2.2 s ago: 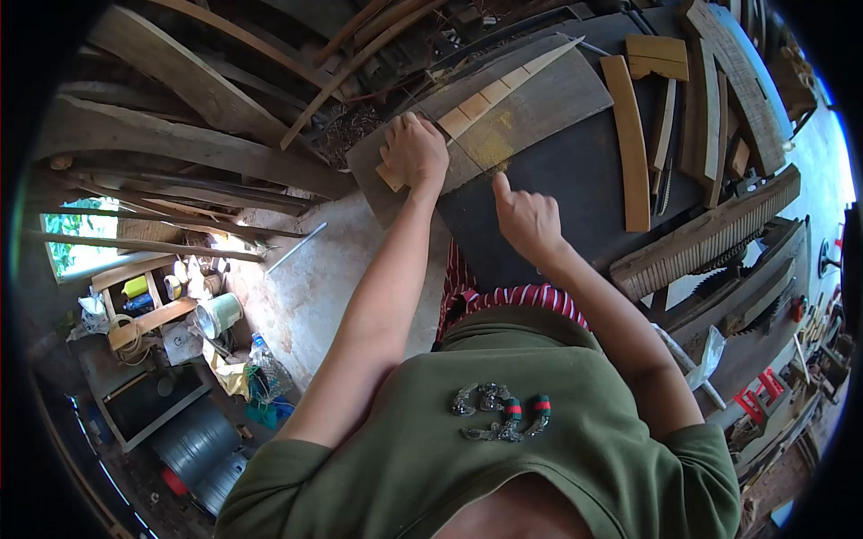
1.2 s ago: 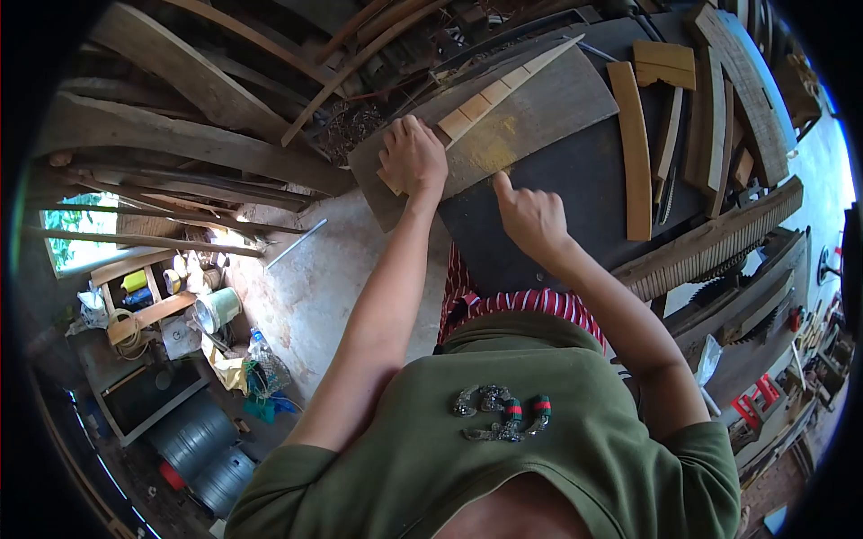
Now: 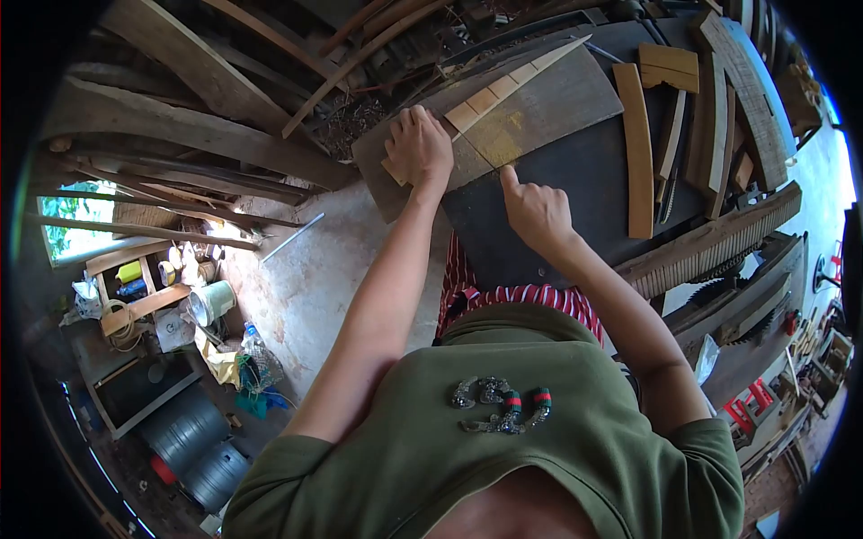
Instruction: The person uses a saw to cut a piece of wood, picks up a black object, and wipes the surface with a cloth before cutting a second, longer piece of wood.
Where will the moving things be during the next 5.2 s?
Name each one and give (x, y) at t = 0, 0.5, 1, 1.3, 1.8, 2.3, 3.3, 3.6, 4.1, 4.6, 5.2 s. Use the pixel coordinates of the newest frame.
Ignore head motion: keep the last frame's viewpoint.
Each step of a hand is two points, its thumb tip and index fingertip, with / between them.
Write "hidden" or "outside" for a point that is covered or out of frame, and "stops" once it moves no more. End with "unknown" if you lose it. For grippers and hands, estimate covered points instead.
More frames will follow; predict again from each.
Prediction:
thin-bladed hand saw: (473, 147) (465, 137) (443, 116) (461, 134) (444, 117) (451, 124) (469, 139) (467, 137) (467, 138) (450, 122) (441, 115)
right hand: (510, 186)/(512, 178) (499, 179)/(501, 172) (482, 159)/(482, 150) (499, 177)/(500, 170) (481, 158)/(483, 150) (491, 166)/(491, 157) (507, 183)/(508, 173) (507, 182)/(507, 173) (502, 175)/(502, 165) (491, 165)/(490, 155) (478, 152)/(479, 142)

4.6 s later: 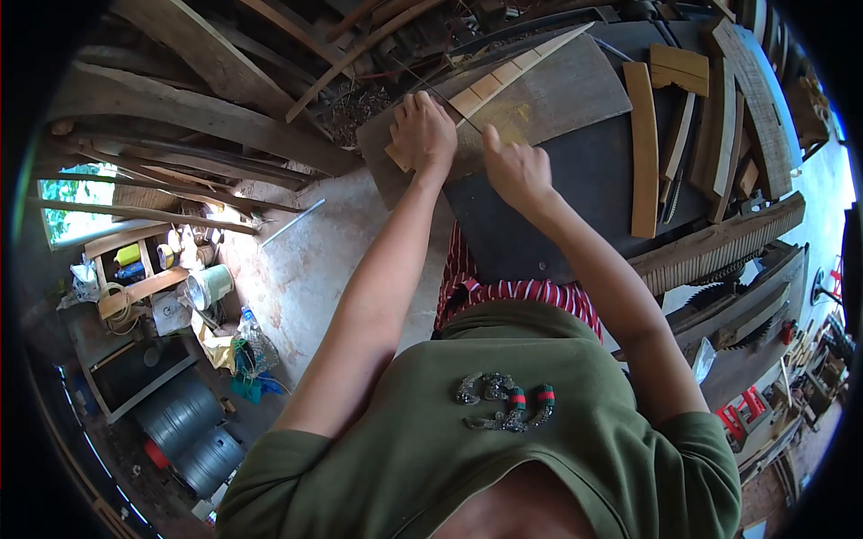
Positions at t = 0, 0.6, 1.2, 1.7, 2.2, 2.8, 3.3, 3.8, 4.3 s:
right hand: (496, 156)/(496, 145) (484, 142)/(485, 132) (507, 170)/(508, 162) (491, 148)/(491, 138) (491, 149)/(492, 142) (500, 162)/(502, 155) (493, 152)/(492, 142) (485, 145)/(486, 136) (498, 157)/(499, 145)

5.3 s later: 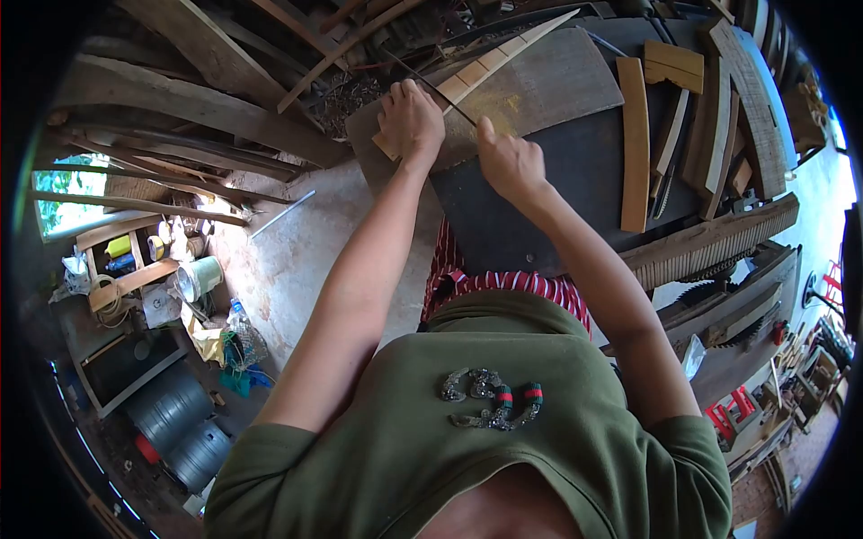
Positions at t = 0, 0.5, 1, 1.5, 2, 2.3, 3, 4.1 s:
thin-bladed hand saw: (450, 104) (433, 90) (438, 93) (444, 98) (452, 105) (429, 85) (450, 104) (435, 92)
right hand: (488, 146)/(488, 137) (474, 130)/(472, 118) (478, 135)/(480, 129) (484, 142)/(485, 136) (487, 145)/(486, 133) (469, 127)/(470, 118) (485, 144)/(486, 136) (475, 132)/(474, 119)

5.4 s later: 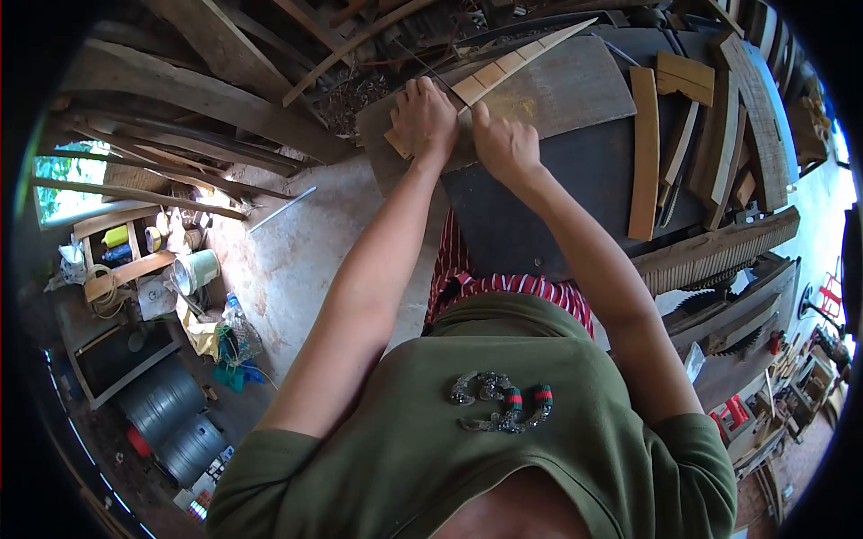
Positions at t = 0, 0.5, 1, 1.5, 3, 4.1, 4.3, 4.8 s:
thin-bladed hand saw: (448, 88) (461, 100) (470, 109) (466, 105) (457, 96) (454, 92) (458, 95) (469, 107)
right hand: (486, 130)/(488, 123) (494, 139)/(497, 131) (501, 147)/(503, 141) (496, 142)/(497, 136) (494, 137)/(494, 129) (492, 135)/(492, 125) (493, 137)/(495, 130) (500, 147)/(502, 141)

